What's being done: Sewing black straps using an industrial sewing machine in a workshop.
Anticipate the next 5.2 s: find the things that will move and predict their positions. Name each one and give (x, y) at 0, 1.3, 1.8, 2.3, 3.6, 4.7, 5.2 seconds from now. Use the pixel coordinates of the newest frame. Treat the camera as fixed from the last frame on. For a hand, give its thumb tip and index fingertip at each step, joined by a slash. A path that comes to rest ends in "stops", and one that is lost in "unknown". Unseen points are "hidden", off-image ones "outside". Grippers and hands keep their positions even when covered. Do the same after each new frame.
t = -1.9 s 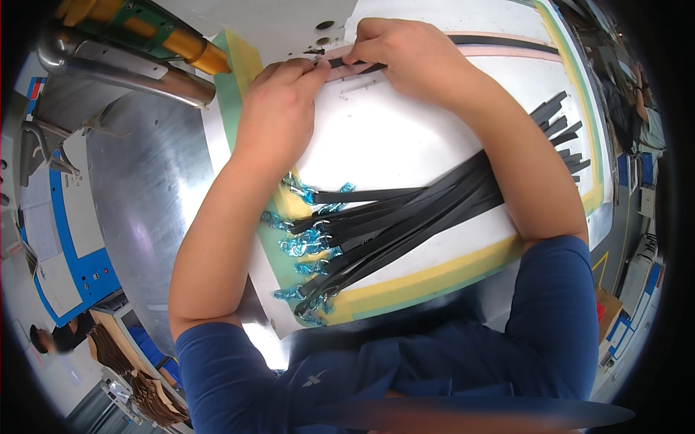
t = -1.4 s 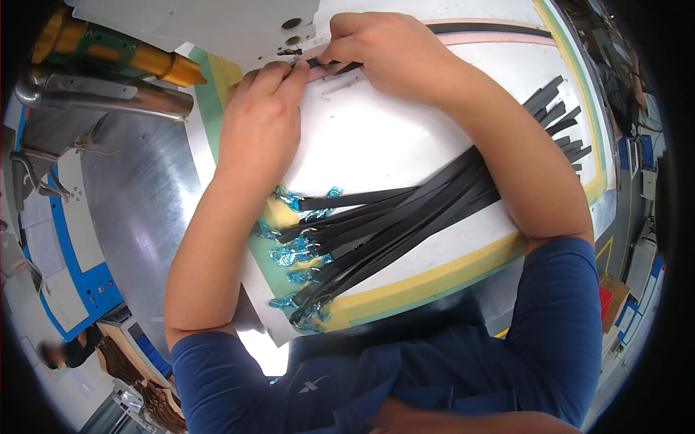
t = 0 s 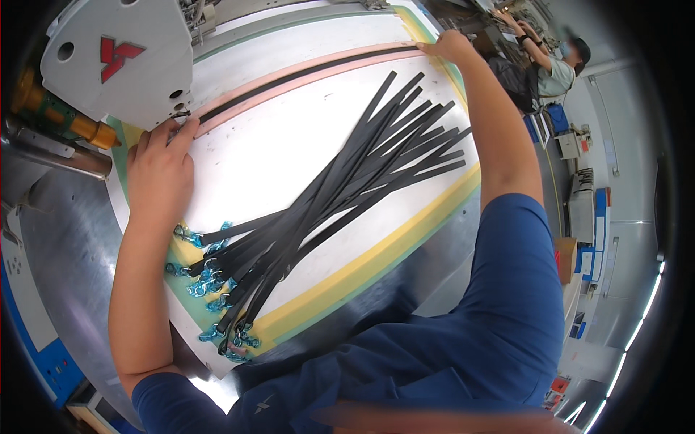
small black thread snips: hidden (229, 134) (229, 131) (229, 130) (227, 132) (257, 109) (250, 110)
left hand: (175, 153)/(190, 121) (201, 165)/(186, 127) (207, 166)/(187, 128) (209, 166)/(185, 128) (212, 163)/(187, 127) (213, 154)/(196, 126) (231, 150)/(205, 123)
right hand: (417, 51)/(440, 49) (237, 133)/(221, 120) (234, 132)/(225, 123) (235, 131)/(221, 118) (232, 135)/(226, 123) (274, 104)/(255, 98) (267, 104)/(248, 102)

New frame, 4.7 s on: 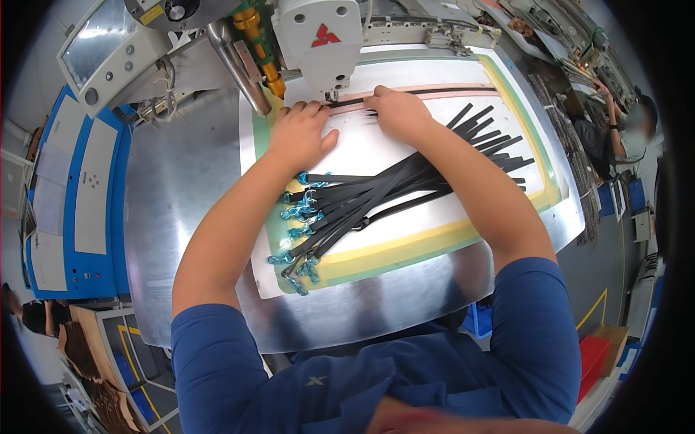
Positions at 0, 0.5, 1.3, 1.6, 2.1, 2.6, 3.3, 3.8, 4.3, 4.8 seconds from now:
black strap with blue clasp: (418, 92) (413, 93) (393, 96) (391, 95) (387, 95) (357, 100) (319, 107) (314, 108) (310, 109) (304, 111)
left hand: (334, 133)/(326, 112) (347, 134)/(332, 113) (363, 127)/(338, 111) (363, 125)/(342, 107) (391, 123)/(368, 103) (364, 124)/(341, 110) (387, 121)/(366, 103) (396, 120)/(375, 100) (392, 119)/(368, 100) (340, 129)/(314, 111)
right hand: (384, 112)/(371, 106) (379, 111)/(365, 108) (414, 106)/(402, 102) (435, 105)/(420, 99) (432, 106)/(417, 99) (463, 101)/(447, 92) (436, 104)/(421, 96) (421, 105)/(405, 97) (419, 114)/(408, 103) (417, 112)/(400, 98)

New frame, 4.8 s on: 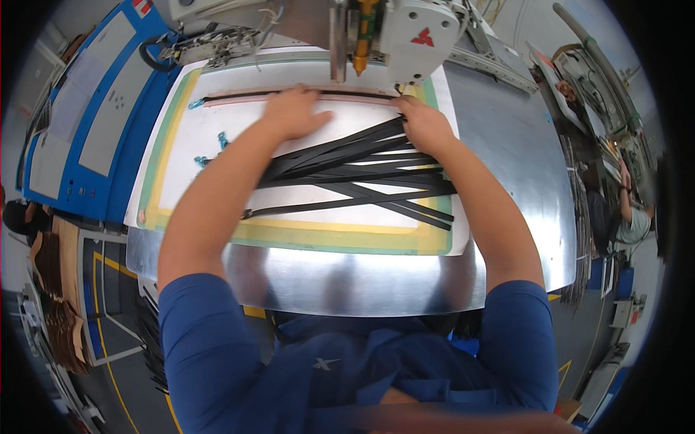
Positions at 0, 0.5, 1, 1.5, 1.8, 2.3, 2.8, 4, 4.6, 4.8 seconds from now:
black strap with blue clasp: (302, 92) (313, 92) (308, 93) (312, 93) (309, 94) (310, 93) (347, 96) (381, 92) stops
bundle of black straps with blue clasps: (326, 163) (326, 163) (326, 163) (326, 163) (326, 163) (326, 163) (346, 170) (336, 173) stops
left hand: (329, 116)/(313, 95) (219, 117)/(220, 97) (221, 115)/(220, 97) (221, 114)/(220, 97) (220, 114)/(218, 97) (226, 115)/(223, 98) (267, 121)/(269, 96) (288, 104)/(288, 87) (300, 113)/(294, 89) (301, 113)/(296, 89)
right hand: (407, 120)/(395, 103) (407, 107)/(410, 95) (401, 105)/(396, 94) (406, 103)/(405, 97) (408, 105)/(402, 99) (358, 152)/(357, 110) (314, 186)/(327, 164) (336, 104)/(331, 91) (330, 106)/(323, 94) (330, 107)/(321, 94)

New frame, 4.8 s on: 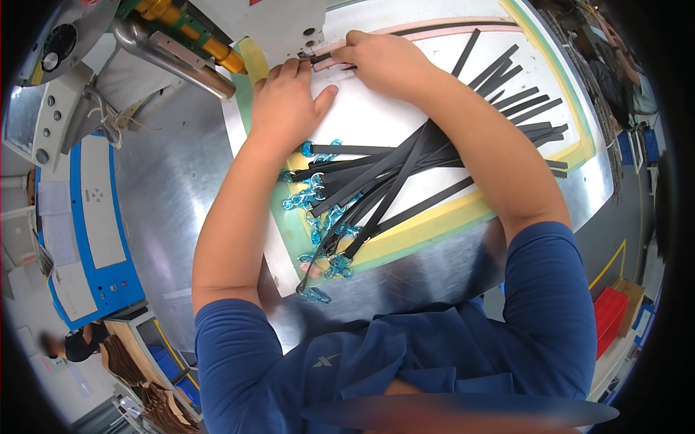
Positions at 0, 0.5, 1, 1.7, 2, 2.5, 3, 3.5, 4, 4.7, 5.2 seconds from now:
black strap with blue clasp: (418, 29) (415, 31) (415, 30) (418, 30) (423, 29) (425, 30) (423, 30) (410, 34) (397, 35) (381, 40) (353, 50)
left hand: (330, 89)/(303, 61) (332, 87)/(305, 63) (333, 86)/(304, 61) (331, 86)/(304, 62) (332, 84)/(303, 60) (331, 86)/(312, 62) (321, 89)/(309, 64) (351, 79)/(332, 58) (352, 81)/(330, 59) (392, 80)/(356, 52) (379, 85)/(342, 54)
right hand: (361, 67)/(340, 55) (359, 66)/(338, 60) (362, 64)/(338, 60) (362, 62)/(338, 58) (380, 56)/(355, 51) (373, 60)/(358, 54) (411, 51)/(399, 48) (396, 55)/(389, 52) (446, 45)/(431, 41) (430, 51)/(416, 45) (449, 50)/(432, 43)

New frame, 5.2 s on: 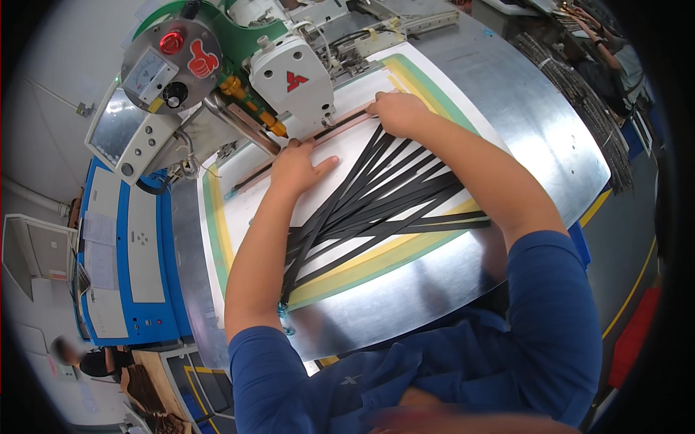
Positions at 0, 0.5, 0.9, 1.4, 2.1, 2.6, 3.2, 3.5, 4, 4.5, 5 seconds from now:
black strap with blue clasp: (316, 137) (299, 146) (284, 156) (275, 163) (266, 169) stops
bundle of black straps with blue clasps: (342, 214) (342, 214) (342, 214) (342, 214) (311, 241) (297, 245) (301, 199) stops
small black thread snips: hidden hidden hidden hidden (355, 126) (328, 83) (290, 32) (272, 9) (278, 4) outside outside
left hand: (334, 160)/(311, 140) (331, 161)/(308, 144) (339, 152)/(320, 137) (337, 151)/(322, 135) (363, 214)/(330, 163) (354, 241)/(348, 191) (466, 260)/(472, 228) (466, 263)/(470, 232) (464, 262)/(472, 233) (461, 250)/(470, 217) (297, 14)/(292, 8)
right hand: (388, 117)/(376, 116) (393, 118)/(380, 113) (377, 123)/(364, 120) (368, 130)/(355, 125) (360, 131)/(360, 125) (393, 111)/(395, 106) (284, 13)/(300, 9) (273, 26)/(280, 18) (276, 19)/(285, 18) (289, 12)/(292, 13) (302, 10)/outside

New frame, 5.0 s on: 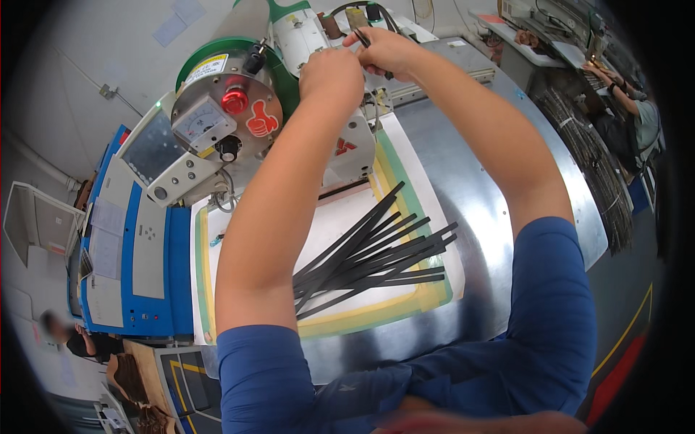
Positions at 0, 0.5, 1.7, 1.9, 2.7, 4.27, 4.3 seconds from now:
small black thread snips: (367, 46) (325, 46) hidden hidden (374, 39) hidden hidden
left hand: (349, 69)/(345, 59) (350, 74)/(348, 70) (359, 65)/(362, 64) (359, 65)/(361, 63) (369, 64)/(376, 59) (371, 54)/(369, 64) (371, 54)/(369, 65)
right hand: (354, 64)/(347, 47) (326, 61)/(312, 53) (323, 59)/(319, 58) (324, 57)/(318, 55) (365, 64)/(366, 59) (343, 57)/(334, 58) (342, 58)/(334, 58)

